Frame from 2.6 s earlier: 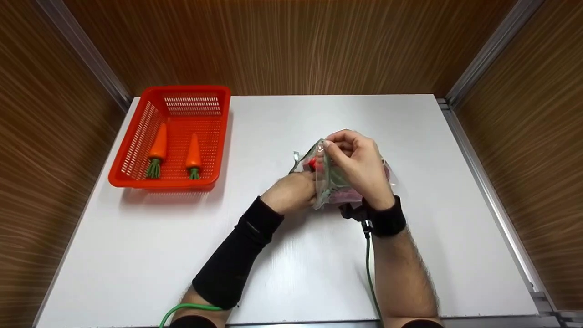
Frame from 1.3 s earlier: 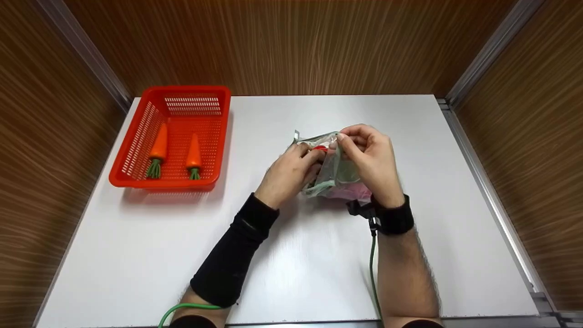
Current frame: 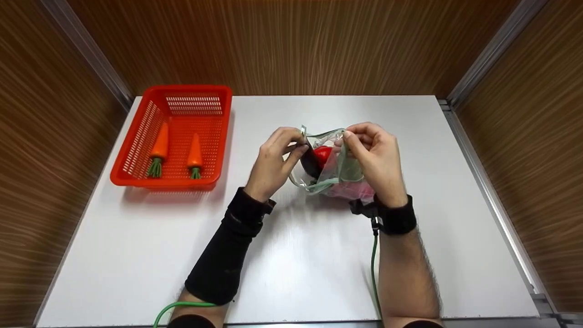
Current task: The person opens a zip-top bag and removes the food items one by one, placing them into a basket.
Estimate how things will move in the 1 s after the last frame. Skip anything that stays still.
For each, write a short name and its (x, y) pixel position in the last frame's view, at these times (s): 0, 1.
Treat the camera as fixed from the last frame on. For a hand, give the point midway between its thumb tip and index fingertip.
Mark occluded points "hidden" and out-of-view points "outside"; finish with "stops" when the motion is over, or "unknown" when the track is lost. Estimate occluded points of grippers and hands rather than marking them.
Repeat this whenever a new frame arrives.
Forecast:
small dark eggplant: (310, 159) (271, 130)
left hand: (311, 144) (255, 115)

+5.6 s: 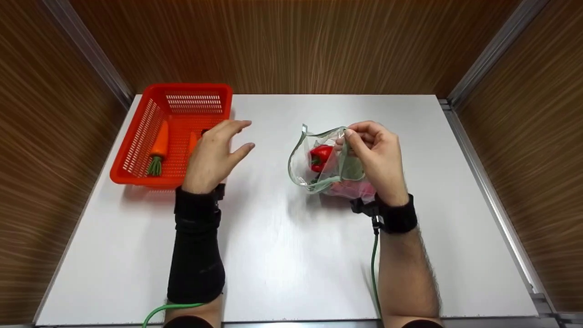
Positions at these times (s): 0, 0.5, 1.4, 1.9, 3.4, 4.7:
clear zip-top bag with green trim: (339, 166) (339, 166) (339, 166) (339, 167) (322, 178) (322, 180)
left hand: (257, 133) (283, 137) (325, 162) (329, 167) (315, 159) (309, 161)
right hand: (351, 131) (351, 131) (350, 131) (348, 132) (320, 148) (316, 150)

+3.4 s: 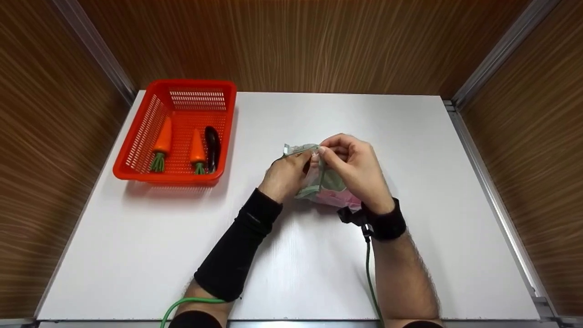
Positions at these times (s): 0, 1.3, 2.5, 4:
clear zip-top bag with green trim: (326, 178) (326, 180) (340, 167) (348, 154)
red bell pepper: hidden hidden (319, 150) (279, 118)
left hand: (318, 159) (313, 160) (326, 153) (282, 120)
right hand: (324, 148) (320, 150) (348, 133) (385, 116)

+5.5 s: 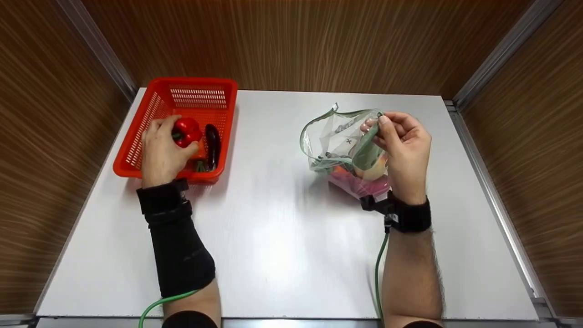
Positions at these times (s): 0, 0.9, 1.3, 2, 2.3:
red bell pepper: (186, 132) (175, 154) (177, 154) (179, 150) hidden
left hand: (194, 129) (183, 153) (184, 153) (186, 141) (205, 127)

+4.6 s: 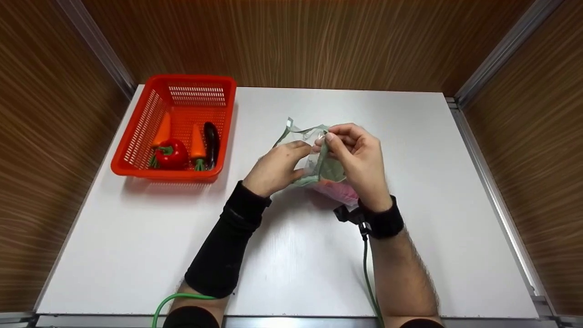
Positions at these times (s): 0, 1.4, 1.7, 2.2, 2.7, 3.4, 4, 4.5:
clear zip-top bag with green trim: (322, 164) (318, 170) (318, 170) (319, 169) (326, 166) (332, 160) (334, 157) (336, 154)
purple sweet potato: (340, 191) (336, 194) (336, 193) (338, 192) (340, 190) (328, 180) (316, 165) (308, 158)
left hand: (319, 160) (304, 182) (305, 181) (306, 178) (313, 172) (312, 161) (301, 148) (297, 142)
right hand: (331, 134) (320, 140) (322, 140) (325, 138) (335, 133) (351, 125) (360, 122) (367, 120)

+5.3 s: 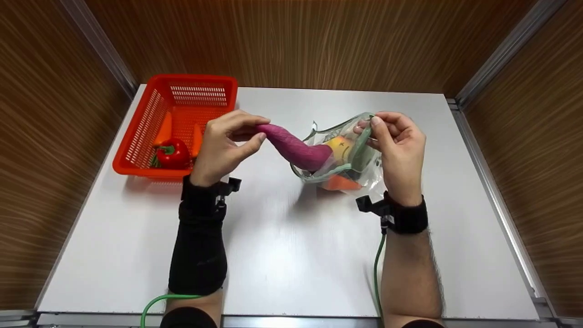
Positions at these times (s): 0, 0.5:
purple sweet potato: (293, 149) (276, 145)
left hand: (272, 128) (243, 119)

